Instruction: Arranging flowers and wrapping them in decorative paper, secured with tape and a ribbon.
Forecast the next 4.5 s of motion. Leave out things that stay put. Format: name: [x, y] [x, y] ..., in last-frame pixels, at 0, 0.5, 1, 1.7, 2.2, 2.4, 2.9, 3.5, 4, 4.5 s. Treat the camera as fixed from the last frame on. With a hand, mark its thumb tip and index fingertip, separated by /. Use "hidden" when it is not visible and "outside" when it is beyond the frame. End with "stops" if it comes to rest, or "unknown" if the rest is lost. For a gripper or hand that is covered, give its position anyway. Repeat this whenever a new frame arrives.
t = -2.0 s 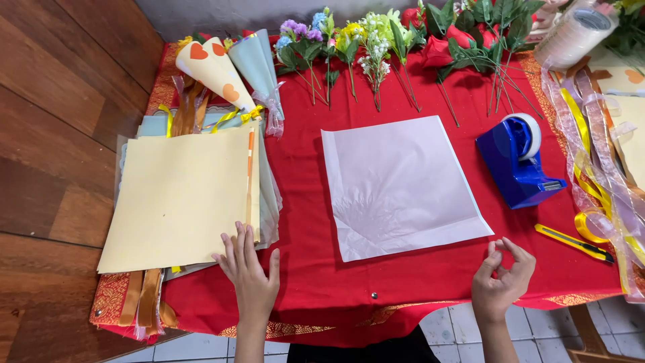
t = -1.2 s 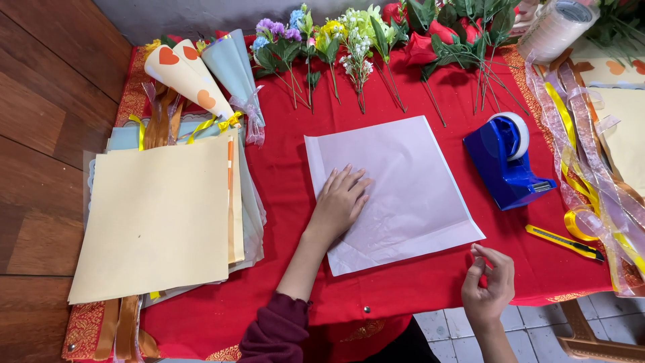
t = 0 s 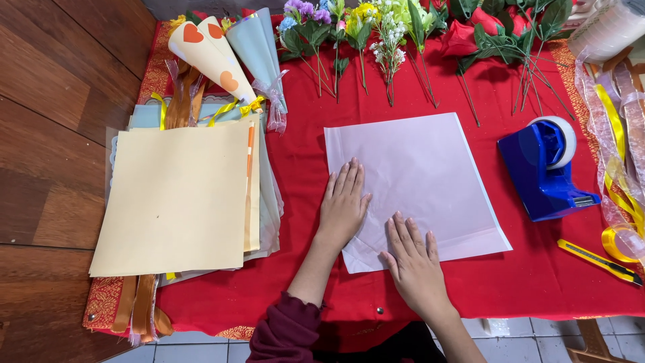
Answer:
lilac wrapping paper sheet: [412, 191] [412, 191] [402, 197] [387, 189] [390, 174] stops
yellow flower sprig: [360, 34] [360, 34] [360, 34] [360, 34] [360, 34] [360, 34] [360, 34] [359, 33] outside [422, 59]
left hand: [369, 195]/[360, 165] [369, 194]/[359, 165] [368, 218]/[348, 189] [352, 224]/[348, 191] [391, 178]/[383, 153] [390, 177]/[382, 152] [392, 176]/[383, 151] [391, 176]/[383, 149] [392, 174]/[383, 150] [372, 150]/[375, 140]
right hand: [383, 255]/[389, 222] [429, 244]/[430, 215] [436, 219]/[443, 192] [412, 175]/[418, 151] [410, 159]/[414, 137] [414, 149]/[419, 129] [411, 117]/[408, 92] [360, 86]/[373, 83] [401, 38]/[398, 39] [387, 124]/[390, 118]

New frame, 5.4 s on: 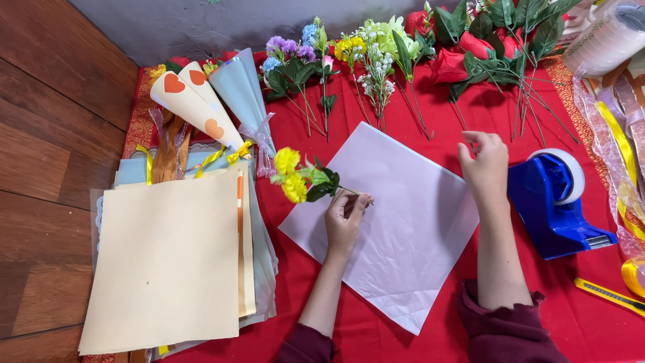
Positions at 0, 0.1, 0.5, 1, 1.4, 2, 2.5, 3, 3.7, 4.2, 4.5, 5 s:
yellow flower sprig: [310, 179] [319, 174] [322, 167] [333, 154] [335, 152] [324, 147] [313, 142] [292, 145] [291, 162] [318, 178] [341, 161] [394, 151]
red rose with long stem: [450, 79] [450, 79] [449, 75] [461, 57] [498, 35] [512, 63] [329, 54] [300, 87] [342, 111] [391, 123] [381, 120] [351, 135]
left hand: [364, 194]/[368, 198] [369, 195]/[371, 201] [370, 196]/[376, 205] [370, 197]/[376, 202] [372, 198]/[377, 204] [365, 195]/[371, 198] [351, 198]/[356, 196] [336, 196]/[339, 192] [355, 203]/[357, 202] [373, 223]/[376, 217] [371, 226]/[377, 221] [361, 226]/[372, 223]
right hand: [461, 145]/[463, 134] [472, 151]/[482, 139] [463, 148]/[461, 141] [462, 139]/[462, 121] [480, 137]/[484, 104] [464, 135]/[457, 105] [374, 197]/[373, 184] [343, 238]/[348, 225] [363, 205]/[364, 189] [348, 205]/[355, 197] [367, 198]/[371, 193] [358, 197]/[368, 195]

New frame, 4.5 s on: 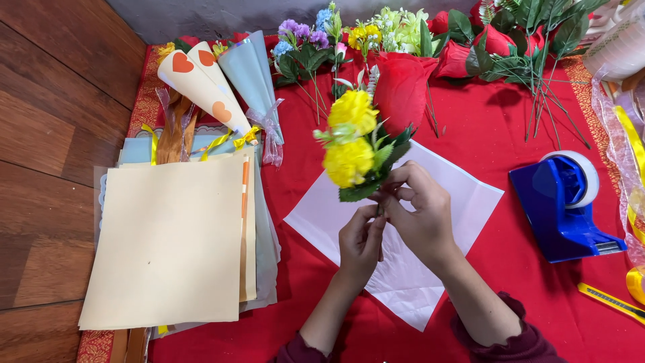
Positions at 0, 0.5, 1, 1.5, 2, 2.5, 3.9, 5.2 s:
yellow flower sprig: [356, 149] [412, 141] [421, 144] [420, 142] [425, 145] [410, 151] [392, 140] [385, 140]
red rose with long stem: [399, 109] [367, 123] [387, 124] [386, 124] [390, 126] [370, 140] [377, 132] [373, 145]
left hand: [380, 218]/[386, 213] [370, 218]/[381, 215] [377, 219]/[390, 226] [374, 219]/[386, 227] [384, 226]/[399, 235] [371, 223]/[394, 232] [367, 204]/[374, 215] [364, 202]/[371, 212]
right hand: [379, 189]/[384, 184] [369, 188]/[380, 186] [378, 186]/[368, 182] [382, 192]/[367, 178] [382, 188]/[383, 189] [368, 201]/[374, 200] [603, 229]/[598, 232] [600, 249]/[601, 252]

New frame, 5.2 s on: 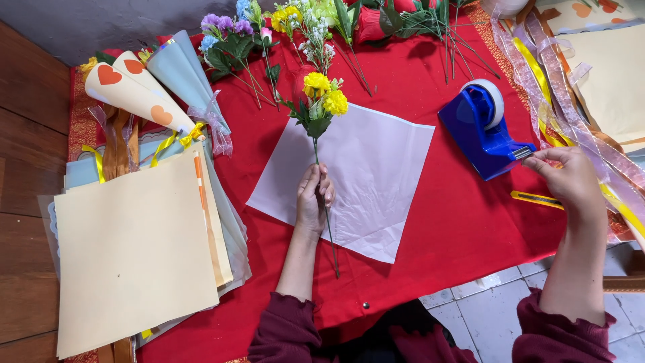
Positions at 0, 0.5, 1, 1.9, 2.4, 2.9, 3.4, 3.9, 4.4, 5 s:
yellow flower sprig: [321, 104] [345, 106] [404, 128] [412, 129] [410, 126] [417, 132] [450, 159] [428, 147] [405, 123] [394, 127]
red rose with long stem: [310, 111] [327, 105] [381, 118] [388, 117] [390, 113] [402, 109] [437, 130] [430, 116] [386, 113] [369, 118]
left hand: [316, 165]/[324, 174] [334, 173]/[342, 180] [367, 185]/[377, 192] [372, 187]/[383, 197] [370, 187]/[382, 200] [375, 192]/[386, 208] [390, 209]/[393, 230] [381, 206]/[384, 227] [375, 188]/[385, 200] [367, 191]/[377, 196]
right hand: [525, 159]/[528, 162] [551, 163]/[549, 167] [380, 184]/[383, 151] [373, 176]/[390, 151] [391, 183]/[397, 185] [381, 184]/[383, 180] [379, 184]/[380, 173] [382, 194]/[373, 179] [381, 182]/[389, 167] [366, 211]/[376, 173]

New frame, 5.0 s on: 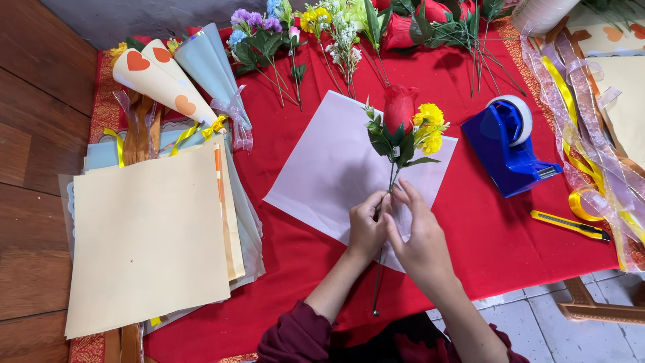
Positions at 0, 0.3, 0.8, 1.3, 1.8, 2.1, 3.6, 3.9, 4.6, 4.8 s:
yellow flower sprig: [421, 136] [421, 138] [424, 136] [427, 136] [398, 122] [382, 114] [418, 96] [381, 100] [333, 127] [334, 128]
red rose with long stem: [397, 125] [396, 126] [398, 123] [401, 124] [373, 116] [360, 109] [402, 96] [375, 99] [351, 117] [351, 118]
left hand: [386, 197]/[396, 204] [391, 197]/[385, 215] [390, 197]/[388, 217] [390, 201]/[396, 207] [372, 185]/[386, 192] [361, 177]/[373, 184] [369, 182]/[374, 180] [366, 186]/[362, 171] [359, 184]/[358, 178] [361, 186]/[358, 182]
right hand: [387, 218]/[401, 180] [378, 225]/[386, 190] [387, 226]/[389, 192] [390, 217]/[399, 182] [392, 210]/[398, 184] [368, 182]/[360, 174] [409, 151]/[398, 140] [382, 167]/[385, 142] [375, 177]/[366, 171] [374, 179]/[364, 173]

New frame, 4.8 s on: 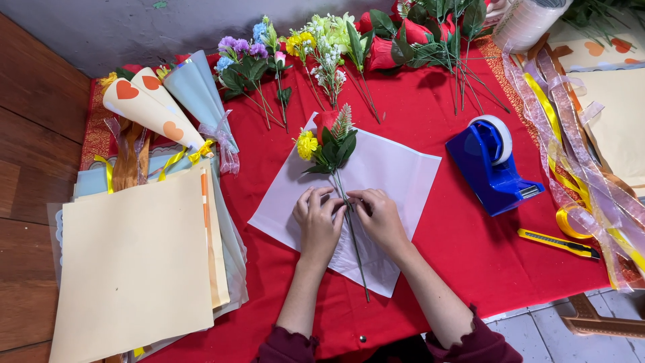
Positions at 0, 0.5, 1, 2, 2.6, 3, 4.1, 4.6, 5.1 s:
left hand: [345, 208]/[341, 204] [349, 207]/[346, 201] [347, 213]/[342, 201] [351, 215]/[352, 209] [352, 227]/[355, 209] [358, 225]/[352, 206] [366, 229]/[350, 205] stops
right hand: [357, 200]/[347, 195] [355, 199]/[345, 191] [353, 201]/[345, 191] [363, 201]/[352, 194] [368, 206]/[358, 190] [384, 274]/[377, 245] [388, 292]/[384, 290] [382, 279]/[377, 274] [385, 283]/[379, 281]

